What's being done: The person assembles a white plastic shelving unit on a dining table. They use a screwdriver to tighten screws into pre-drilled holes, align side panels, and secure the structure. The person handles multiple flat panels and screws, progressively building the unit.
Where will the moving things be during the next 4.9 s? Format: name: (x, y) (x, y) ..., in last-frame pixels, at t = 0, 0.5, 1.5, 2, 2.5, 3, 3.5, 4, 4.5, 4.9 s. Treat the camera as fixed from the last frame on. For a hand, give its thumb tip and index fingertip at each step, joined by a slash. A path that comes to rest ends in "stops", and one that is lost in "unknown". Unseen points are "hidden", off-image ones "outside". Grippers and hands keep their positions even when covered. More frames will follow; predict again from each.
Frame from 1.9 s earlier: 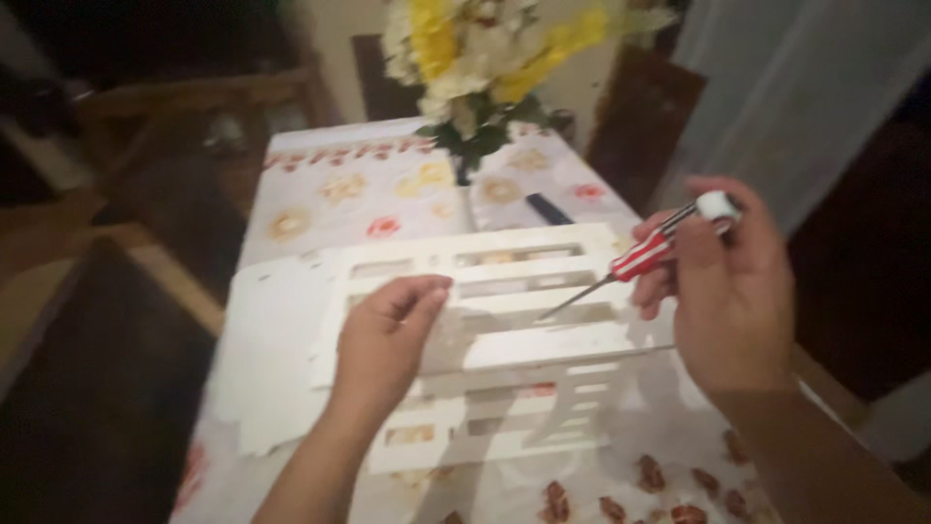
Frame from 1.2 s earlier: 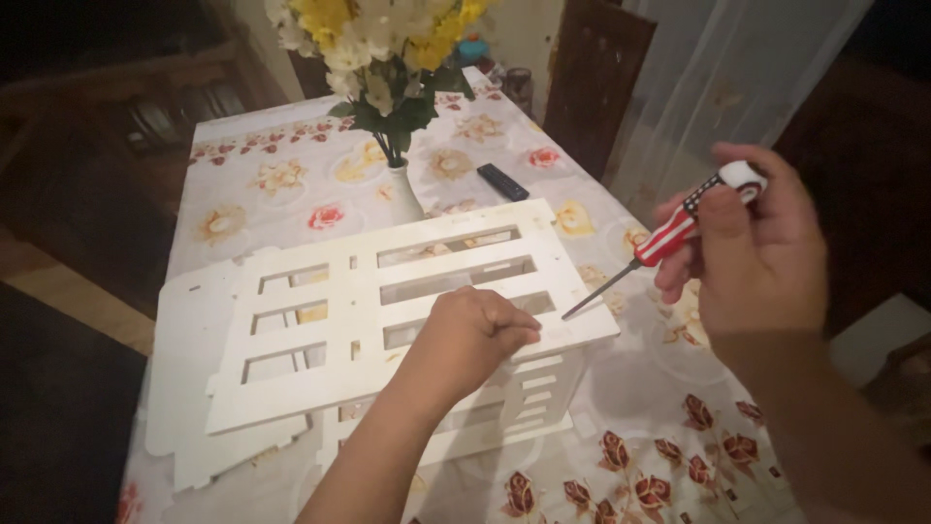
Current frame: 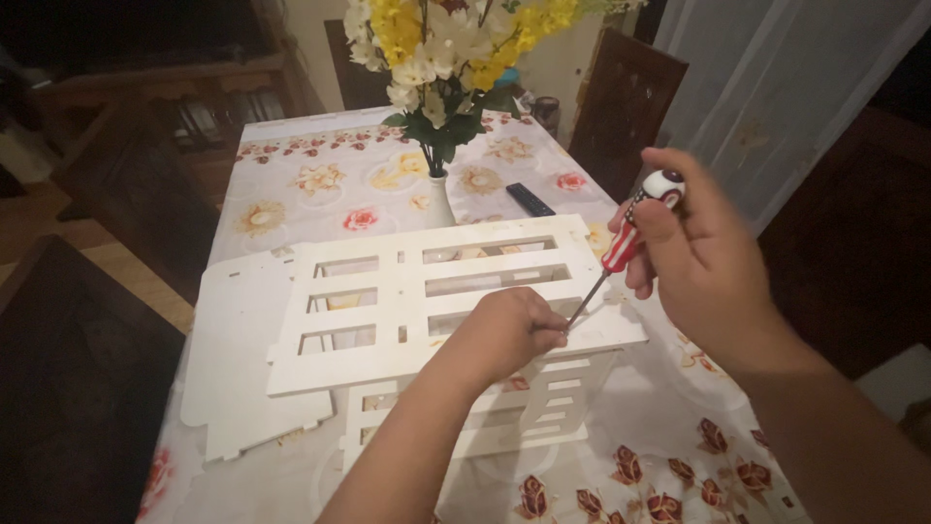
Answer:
screwdriver with stars-and-stripes handle: (621, 250) (619, 249) (602, 247) (612, 250) (624, 257) (615, 253) (623, 256) (620, 255) (606, 254) (597, 243)
left hand: (561, 344)/(564, 330) (565, 343)/(564, 331) (575, 341)/(571, 331) (580, 338)/(573, 328) (580, 339)/(570, 330) (580, 337)/(572, 327) (579, 338)/(569, 330) (582, 339)/(571, 328) (581, 337)/(575, 327) (581, 325)/(577, 321)
right hand: (648, 208)/(643, 167) (641, 204)/(639, 160) (573, 192)/(615, 192) (627, 219)/(625, 180) (595, 214)/(607, 188) (626, 204)/(676, 202) (648, 242)/(631, 198) (621, 187)/(717, 215) (611, 210)/(660, 196) (588, 223)/(628, 181)

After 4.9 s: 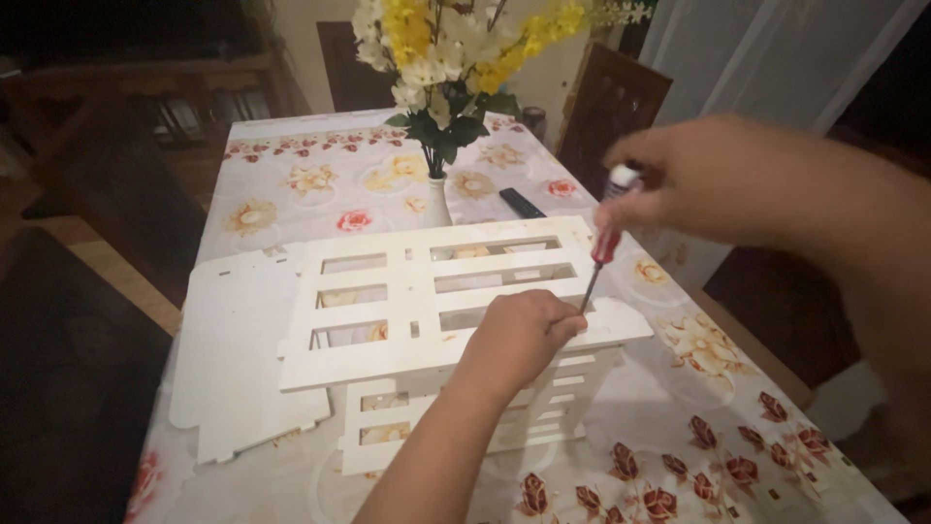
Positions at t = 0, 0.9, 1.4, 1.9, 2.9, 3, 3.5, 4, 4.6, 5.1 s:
screwdriver with stars-and-stripes handle: (605, 243) (613, 254) (617, 252) (613, 257) (619, 260) (622, 264) (623, 255) stops
right hand: (599, 222)/(634, 183) (644, 223)/(629, 190) (623, 193)/(697, 199) (627, 207)/(663, 197) (617, 197)/(680, 229) (613, 228)/(626, 188) (626, 188)/(705, 205) (653, 226)/(642, 191) (662, 230)/(645, 186) (634, 194)/(699, 201)

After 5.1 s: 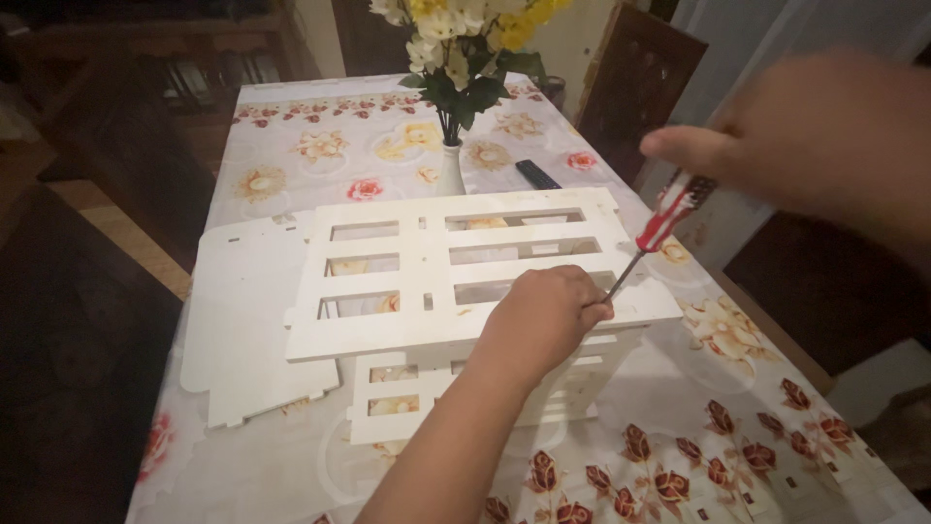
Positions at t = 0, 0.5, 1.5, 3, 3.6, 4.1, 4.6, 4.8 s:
right hand: (675, 158)/(747, 168) (678, 181)/(716, 168) (681, 179)/(728, 140) (662, 205)/(652, 134) (659, 175)/(716, 174) (663, 167)/(730, 176) (703, 176)/(669, 149) (669, 152)/(727, 168)

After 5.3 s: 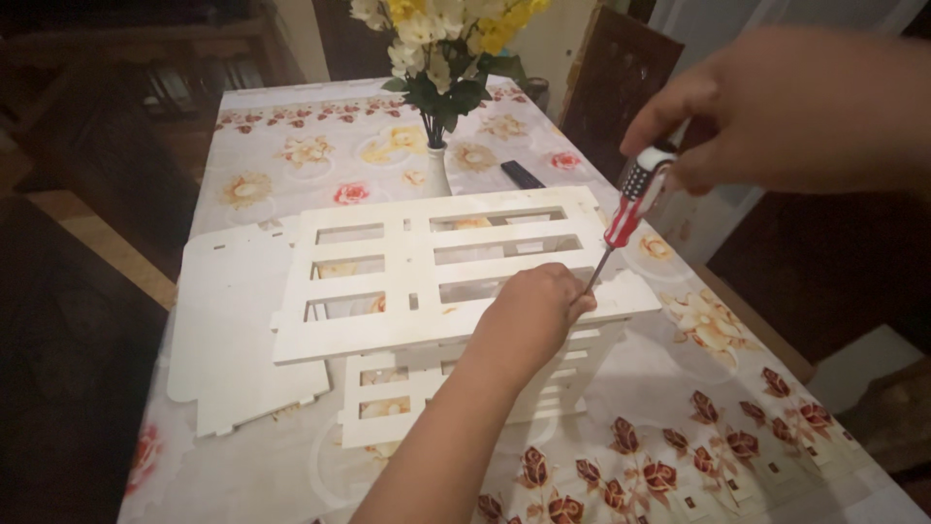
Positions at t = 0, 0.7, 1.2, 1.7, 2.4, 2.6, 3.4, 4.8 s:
right hand: (667, 183)/(651, 146) (646, 206)/(634, 170) (635, 158)/(671, 162) (644, 167)/(697, 162) (640, 170)/(687, 181) (625, 159)/(735, 183) (634, 167)/(700, 168) (672, 215)/(652, 206)

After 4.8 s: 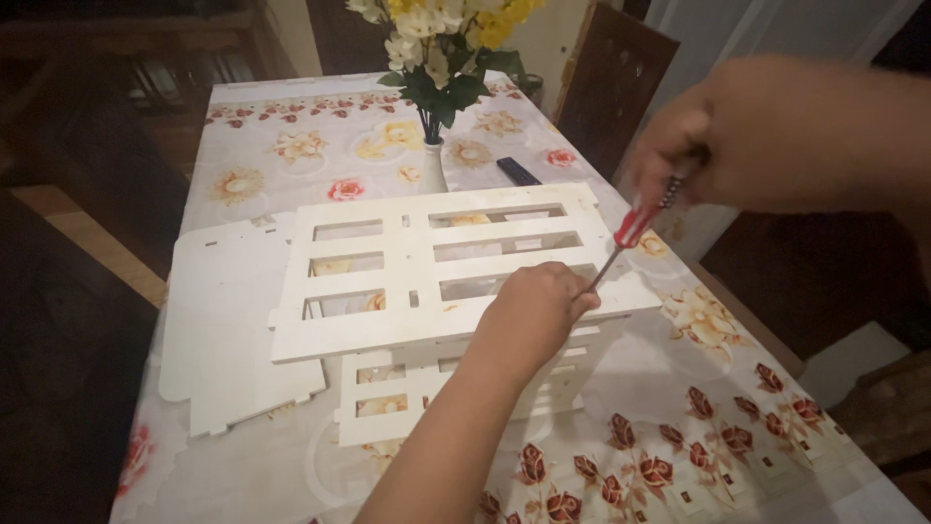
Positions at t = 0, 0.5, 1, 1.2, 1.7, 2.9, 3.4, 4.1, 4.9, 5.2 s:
screwdriver with stars-and-stripes handle: (633, 227) (625, 223) (621, 226) (625, 224) (630, 225) (625, 224) (623, 224) (629, 222) (625, 226) (644, 264)
left hand: (598, 302)/(583, 300) (597, 300)/(579, 299) (597, 303)/(581, 301) (597, 302)/(582, 301) (597, 303)/(581, 302) (594, 302)/(581, 301) (595, 298)/(582, 301) (599, 303)/(582, 304) (593, 295)/(582, 291) (567, 317)/(570, 302)
right hand: (674, 210)/(653, 201) (635, 175)/(659, 174) (637, 206)/(633, 159) (643, 173)/(681, 168) (677, 180)/(642, 177) (634, 165)/(691, 161) (650, 205)/(651, 163) (668, 204)/(657, 163) (622, 211)/(657, 165) (692, 277)/(747, 231)

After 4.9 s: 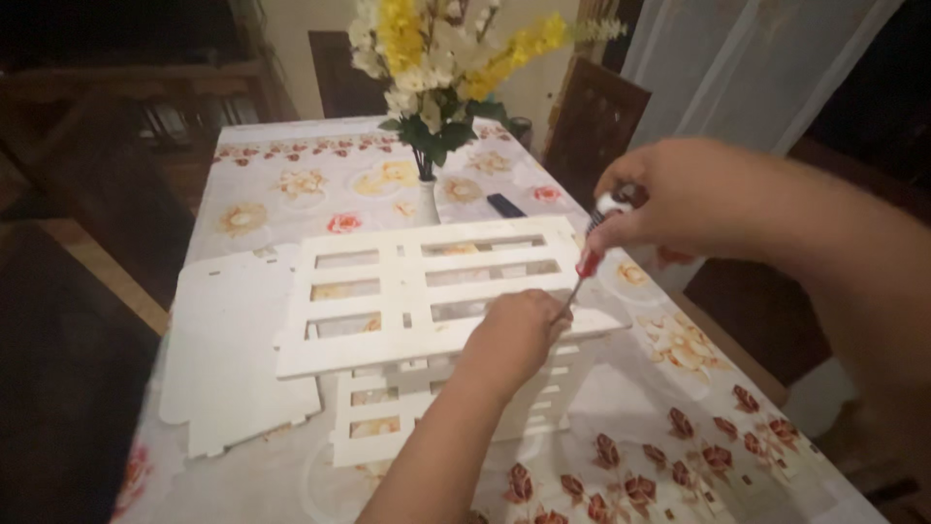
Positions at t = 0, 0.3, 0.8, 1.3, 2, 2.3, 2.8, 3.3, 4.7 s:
screwdriver with stars-and-stripes handle: (589, 261) (606, 293) outside outside outside outside (141, 497) (441, 201) (523, 215)
small metal screw: hidden hidden hidden hidden hidden hidden hidden (408, 232) (500, 233)
left hand: (568, 323)/(559, 320) (543, 343)/(545, 329) outside outside outside outside outside (408, 242)/(402, 241) (495, 232)/(500, 232)
right hand: (584, 247)/(614, 207) (644, 303)/(690, 263) outside outside outside outside outside/(125, 519) (416, 237)/(428, 240) (508, 236)/(517, 236)

